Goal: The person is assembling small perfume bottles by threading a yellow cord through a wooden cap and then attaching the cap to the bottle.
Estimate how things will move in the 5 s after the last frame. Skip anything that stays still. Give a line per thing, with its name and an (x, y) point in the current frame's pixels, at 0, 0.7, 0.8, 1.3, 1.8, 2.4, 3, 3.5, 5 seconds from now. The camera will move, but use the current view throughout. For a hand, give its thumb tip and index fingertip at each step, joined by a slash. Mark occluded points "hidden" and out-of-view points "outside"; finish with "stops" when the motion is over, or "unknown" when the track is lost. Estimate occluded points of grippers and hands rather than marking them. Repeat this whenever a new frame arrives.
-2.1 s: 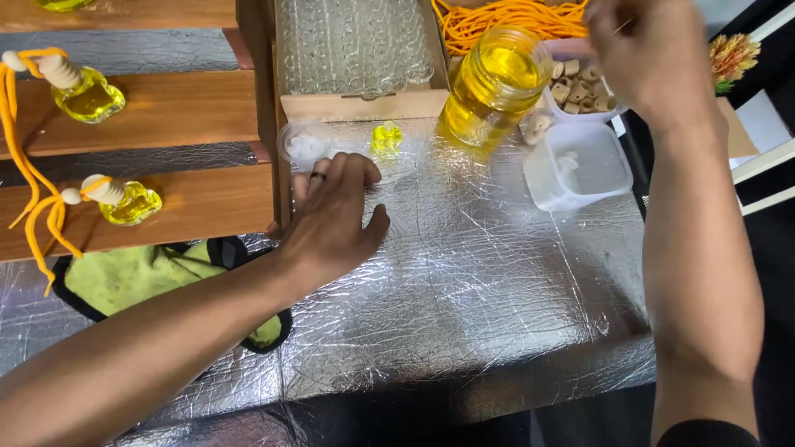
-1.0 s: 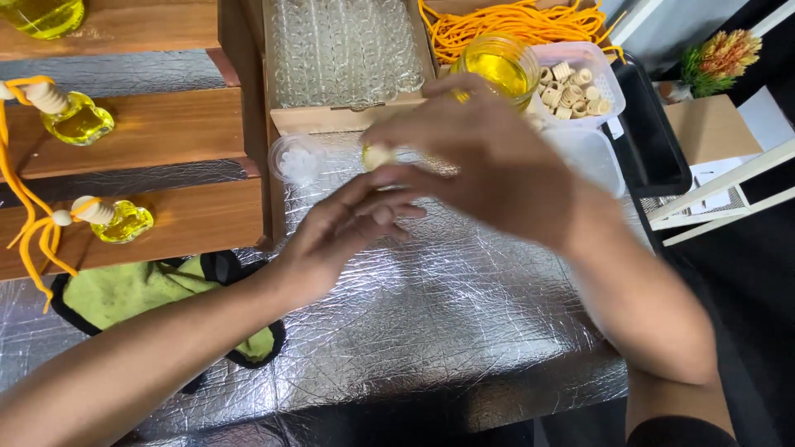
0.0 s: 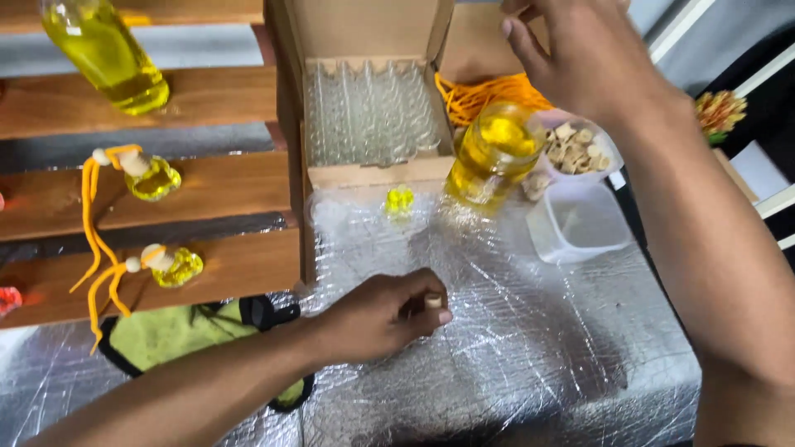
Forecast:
ribbed wooden cap: (432, 302) (435, 300) (437, 301) (433, 291) (434, 284) (427, 313) hidden hidden (416, 310)
orange-yellow cord: hidden hidden hidden outside (404, 298) (433, 313) (433, 344) (431, 351) (430, 352)
orange-yellow cord: hidden hidden hidden (520, 39) (364, 267) (412, 272) (411, 290) (442, 226) hidden
left hand: (445, 319)/(437, 315) (446, 311)/(447, 319) (447, 314)/(452, 311) (444, 308)/(452, 289) (442, 300)/(451, 288) (435, 326)/(451, 315) (452, 382)/(432, 375) (414, 365)/(395, 369) (420, 321)/(427, 312)
right hand: (509, 28)/(511, 13) (503, 82)/(491, 96) (497, 87)/(485, 87) outside (451, 411)/(435, 407) (459, 371)/(467, 365) (433, 287)/(438, 265) (474, 234)/(473, 229) unknown

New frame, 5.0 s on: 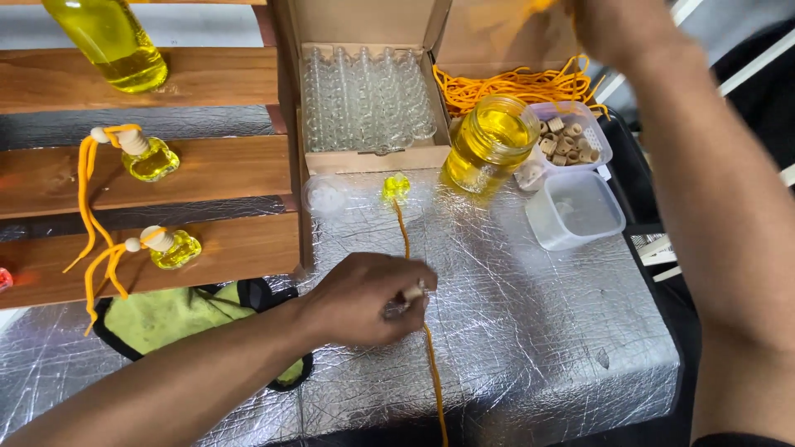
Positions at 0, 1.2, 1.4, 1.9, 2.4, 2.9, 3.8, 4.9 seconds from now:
ribbed wooden cap: (414, 293) (404, 221) (404, 217) (406, 229) (409, 232) (413, 232) (417, 245) (414, 238)
orange-yellow cord: (427, 333) (451, 327) (459, 325) (454, 349) (459, 347) stops
left hand: (418, 304)/(425, 295) (411, 235)/(407, 196) (398, 218)/(410, 205) (401, 228)/(406, 219) (406, 235)/(410, 225) (420, 247)/(412, 220) (421, 258)/(413, 245) (418, 250)/(405, 241)

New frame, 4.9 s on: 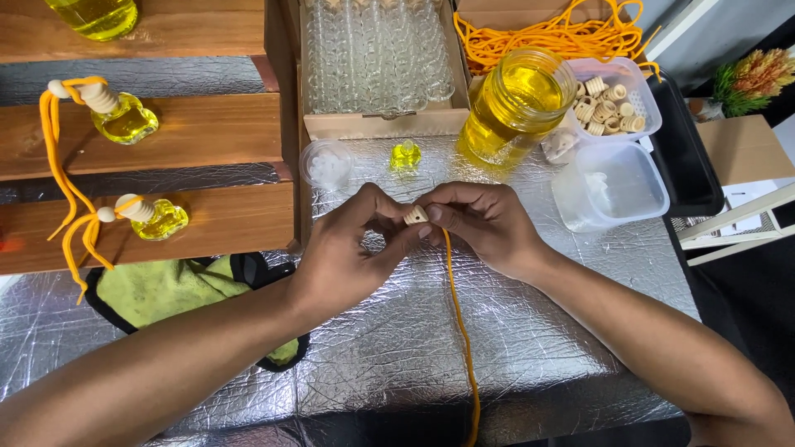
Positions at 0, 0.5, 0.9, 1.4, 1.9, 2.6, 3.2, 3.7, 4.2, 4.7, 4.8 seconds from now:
left hand: (419, 229)/(405, 218) (421, 230)/(408, 221) (421, 230)/(408, 220) (417, 221)/(402, 211) (426, 228)/(409, 218) (427, 238)/(414, 229) (412, 217)/(404, 203) (403, 209)/(406, 205) (407, 206)/(412, 193) (406, 212)/(410, 207) (407, 215)/(413, 205)
right hand: (428, 210)/(412, 214) (430, 213)/(415, 217) (429, 213)/(417, 218) (430, 212)/(417, 206) (431, 210)/(419, 207) (434, 216)/(424, 225) (426, 222)/(416, 199) (422, 216)/(418, 195) (432, 210)/(415, 201) (421, 215)/(409, 202) (423, 213)/(415, 198)

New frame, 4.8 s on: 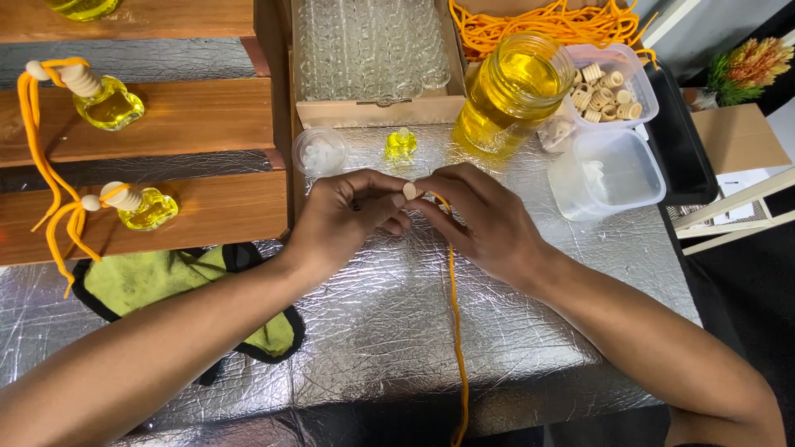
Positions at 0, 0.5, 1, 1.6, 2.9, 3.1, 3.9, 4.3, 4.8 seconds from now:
ribbed wooden cap: (411, 191) (413, 194) (418, 204) (452, 186) (453, 162) (449, 165) (439, 179) (442, 175) (420, 197)
orange-yellow cord: (457, 315) (449, 311) (452, 311) (468, 285) (474, 258) (469, 250) (462, 224) (451, 174) (429, 204)
left hand: (405, 203)/(411, 193) (401, 206)/(403, 197) (405, 209)/(404, 207) (374, 187)/(378, 184) (396, 212)/(403, 210) (403, 220)/(411, 218) (410, 219)/(413, 241) (411, 257)/(416, 278) (406, 204)/(405, 212)
right hand: (422, 201)/(413, 185) (419, 207)/(421, 186) (418, 215)/(410, 200) (445, 190)/(436, 175) (447, 167)/(451, 151) (441, 171)/(445, 156) (430, 183)/(428, 166) (432, 180)/(433, 161) (423, 200)/(422, 181)

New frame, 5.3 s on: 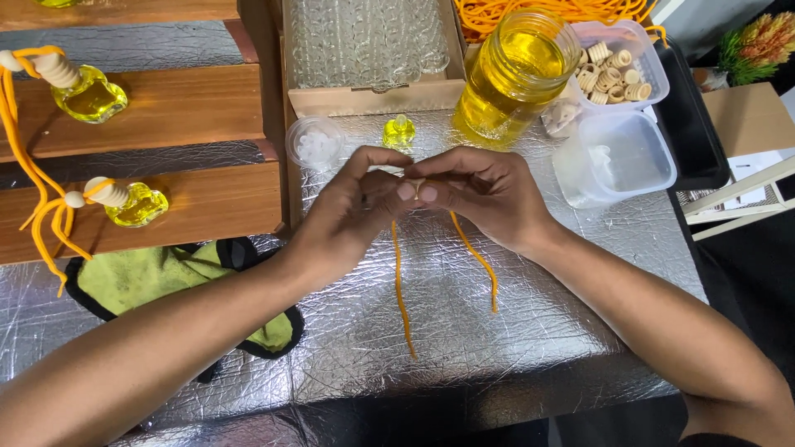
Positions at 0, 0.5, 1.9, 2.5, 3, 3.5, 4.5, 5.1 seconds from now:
ribbed wooden cap: (416, 190) (410, 208) (449, 131) (443, 140) (444, 139) (451, 133) (453, 128) (433, 160)
orange-yellow cord: (420, 199) (405, 204) (434, 164) (437, 189) (439, 212) (442, 212) (442, 209) (435, 229)
left hand: (411, 191)/(415, 166) (394, 167)/(438, 158) (404, 195)/(420, 224) (429, 247)/(432, 291) (434, 266)/(445, 299) (435, 269)/(445, 303) (439, 276)/(444, 307) (414, 214)/(420, 203)
right hand: (422, 194)/(413, 174) (418, 213)/(409, 192) (456, 129)/(453, 116) (453, 135)/(453, 127) (454, 130)/(449, 120) (459, 122)/(453, 112) (460, 116)/(457, 108) (433, 150)/(428, 139)

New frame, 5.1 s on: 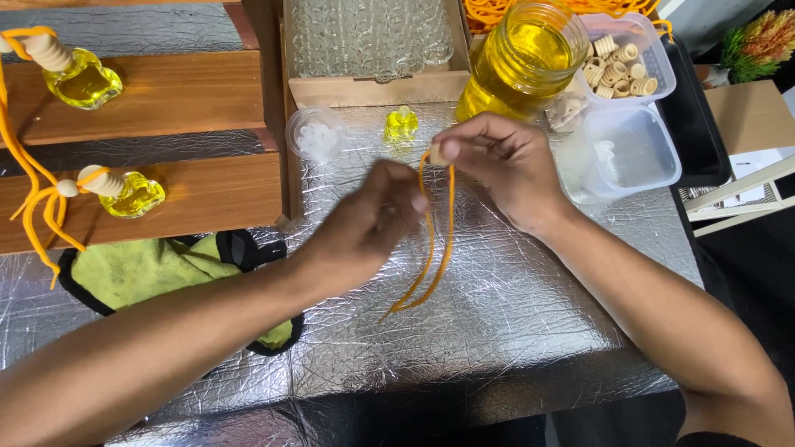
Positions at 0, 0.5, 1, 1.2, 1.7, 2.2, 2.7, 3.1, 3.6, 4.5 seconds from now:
ribbed wooden cap: (439, 153) (415, 180) (418, 188) (418, 189) (417, 191) (414, 193) (412, 199) (421, 169) (444, 139) (439, 140)
orange-yellow cord: (440, 223) (428, 242) (428, 250) (428, 250) (426, 252) (420, 252) (394, 265) (379, 242) (435, 216) (437, 237)
left hand: (419, 208)/(425, 197) (418, 193)/(408, 171) (414, 192)/(407, 176) (415, 193)/(407, 175) (413, 187)/(403, 172) (398, 168)/(407, 173) (404, 176)/(418, 186) (405, 178)/(414, 177) (430, 230)/(453, 239) (445, 314)/(439, 322)
right hand: (439, 142)/(433, 131) (427, 184)/(415, 167) (428, 186)/(412, 174) (430, 186)/(411, 175) (425, 191)/(409, 174) (420, 196)/(411, 178) (422, 203)/(413, 190) (435, 174)/(432, 158) (453, 141)/(451, 128) (445, 141)/(447, 131)

